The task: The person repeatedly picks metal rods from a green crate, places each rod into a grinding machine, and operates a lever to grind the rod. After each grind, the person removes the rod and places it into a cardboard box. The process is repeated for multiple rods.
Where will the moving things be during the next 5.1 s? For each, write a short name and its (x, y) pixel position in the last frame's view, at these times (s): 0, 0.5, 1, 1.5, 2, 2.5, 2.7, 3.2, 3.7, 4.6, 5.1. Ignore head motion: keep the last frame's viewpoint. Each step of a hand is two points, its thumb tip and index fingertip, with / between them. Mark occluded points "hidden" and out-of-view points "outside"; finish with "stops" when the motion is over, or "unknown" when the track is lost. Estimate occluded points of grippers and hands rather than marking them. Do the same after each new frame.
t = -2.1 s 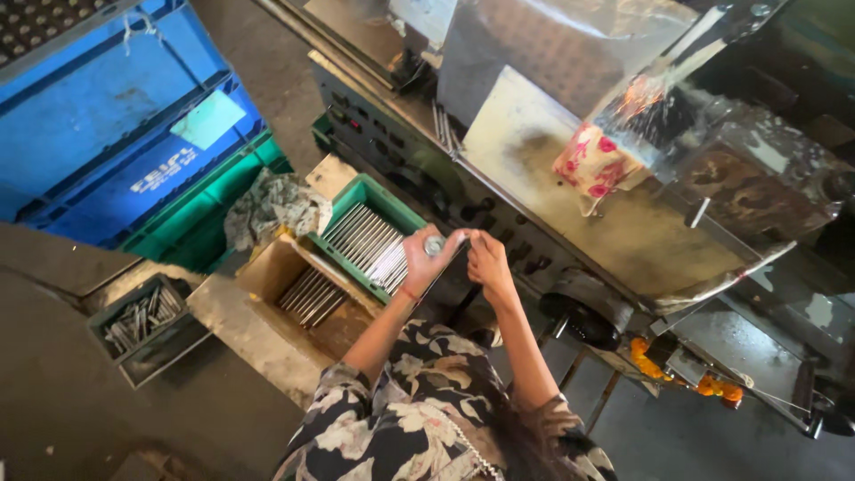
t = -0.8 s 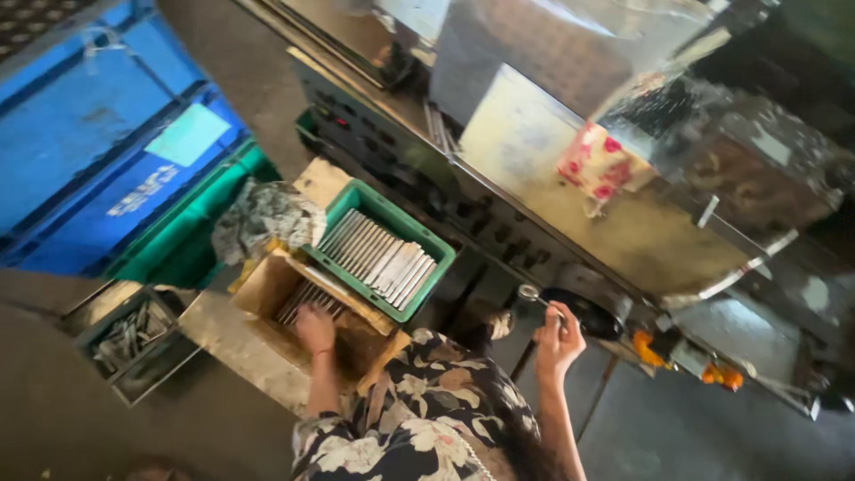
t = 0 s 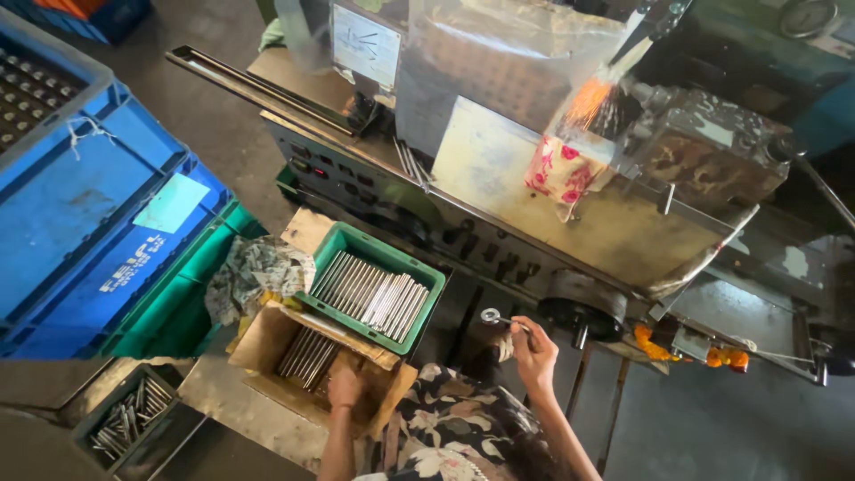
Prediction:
ring-shaped metal driving dog: (496, 318) (481, 280) (497, 302) (498, 285) (514, 292) (532, 272) (533, 268) (529, 248) (581, 163) (583, 102) (584, 75)
ring-shaped metal driving dog: hidden hidden hidden hidden hidden hidden hidden hidden hidden (573, 71) (592, 81)
steel rod: hidden (452, 287) (485, 309) (463, 321) (501, 306) (510, 308) (512, 308) (513, 285) (575, 186) (598, 114) (599, 96)
steel rod: hidden hidden hidden hidden hidden hidden hidden hidden hidden (595, 84) (596, 113)
long metal tailstock lever: (826, 191) (826, 191) (826, 191) (826, 191) (826, 191) (826, 191) (826, 191) (826, 191) (826, 191) (819, 220) (828, 214)
left hand: (368, 358)/(352, 362) (454, 295)/(457, 278) (502, 316)/(498, 295) (508, 285)/(500, 284) (538, 302)/(525, 294) (542, 275)/(533, 271) (549, 271)/(537, 268) (540, 250)/(532, 250) (590, 171)/(580, 174) (606, 74)/(600, 75) (610, 78)/(599, 74)
right hand: (515, 328)/(514, 320) (505, 291)/(500, 283) (517, 297)/(510, 306) (516, 300)/(521, 296) (540, 319)/(534, 301) (549, 309)/(539, 317) (559, 300)/(552, 316) (546, 276)/(544, 296) (788, 220)/(779, 212) outside/(849, 277) outside

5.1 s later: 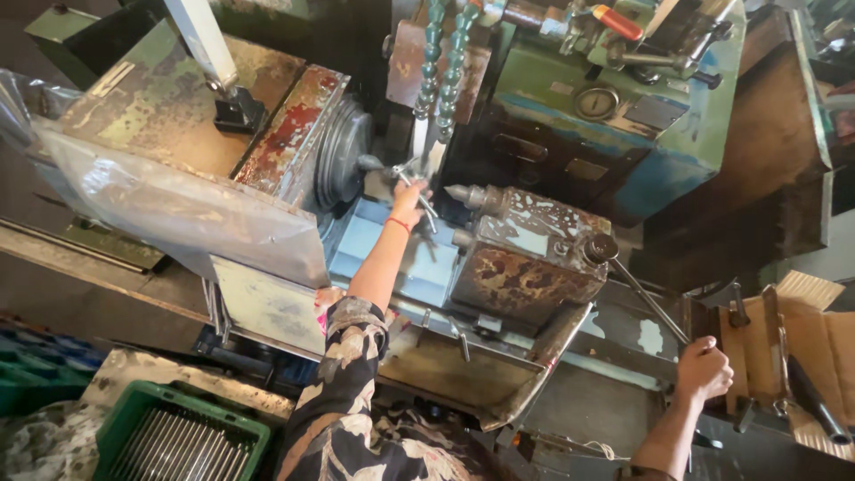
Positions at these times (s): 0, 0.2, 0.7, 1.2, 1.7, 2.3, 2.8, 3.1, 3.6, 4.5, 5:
ring-shaped metal driving dog: (401, 174) (408, 164) (388, 174) (391, 175) (378, 174) (359, 173) hidden hidden hidden hidden hidden
ring-shaped metal driving dog: (412, 178) (417, 170) (390, 179) (394, 180) (382, 148) (303, 307) (211, 402) (179, 437) (139, 478) (237, 449) (322, 478)
steel rod: (419, 195) (430, 189) (413, 183) (416, 182) (417, 178) (417, 178) hidden hidden hidden hidden hidden
steel rod: (425, 208) (428, 194) (409, 187) (412, 187) (410, 174) (303, 313) (204, 405) (174, 439) outside (195, 458) hidden
left hand: (431, 172)/(421, 167) (435, 166)/(419, 157) (415, 166)/(391, 159) (416, 163)/(393, 158) (412, 154)/(400, 159) (328, 301)/(327, 309) (230, 387)/(223, 409) (195, 413)/(194, 441) (153, 445)/(150, 471) (197, 452)/(197, 446) outside
right hand: (715, 329)/(702, 351) (718, 331)/(702, 351) (711, 335)/(701, 355) (700, 346)/(694, 365) (603, 450)/(594, 460) (553, 446)/(545, 452) (269, 400)/(265, 412) (228, 415)/(227, 428) (180, 448)/(179, 446) (279, 450)/(280, 440) outside/(357, 472)

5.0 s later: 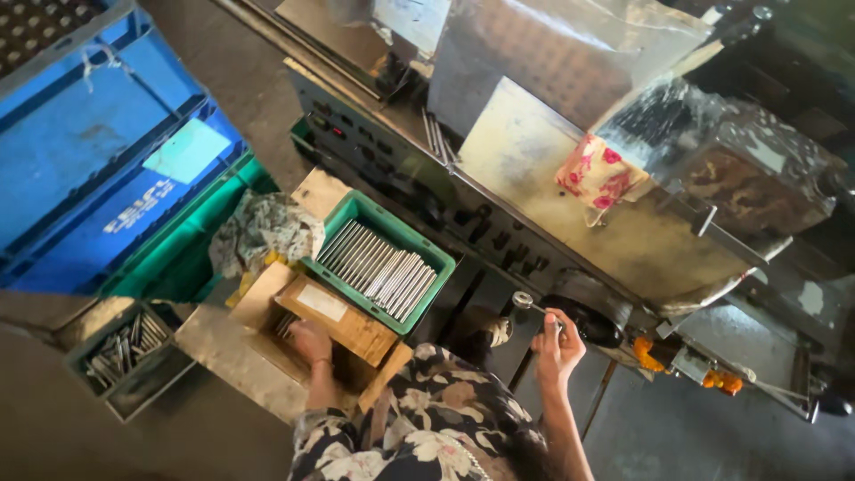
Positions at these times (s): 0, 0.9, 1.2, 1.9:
ring-shaped metal driving dog: (528, 302) (503, 310) (486, 296) (513, 278)
steel rod: hidden hidden (380, 328) (495, 287)
left hand: (305, 305)/(300, 310) (380, 347)/(366, 347) (395, 307)/(388, 310) (517, 291)/(516, 270)
right hand: (551, 316)/(548, 310) (523, 322)/(522, 315) (509, 306)/(506, 299) (544, 299)/(536, 292)

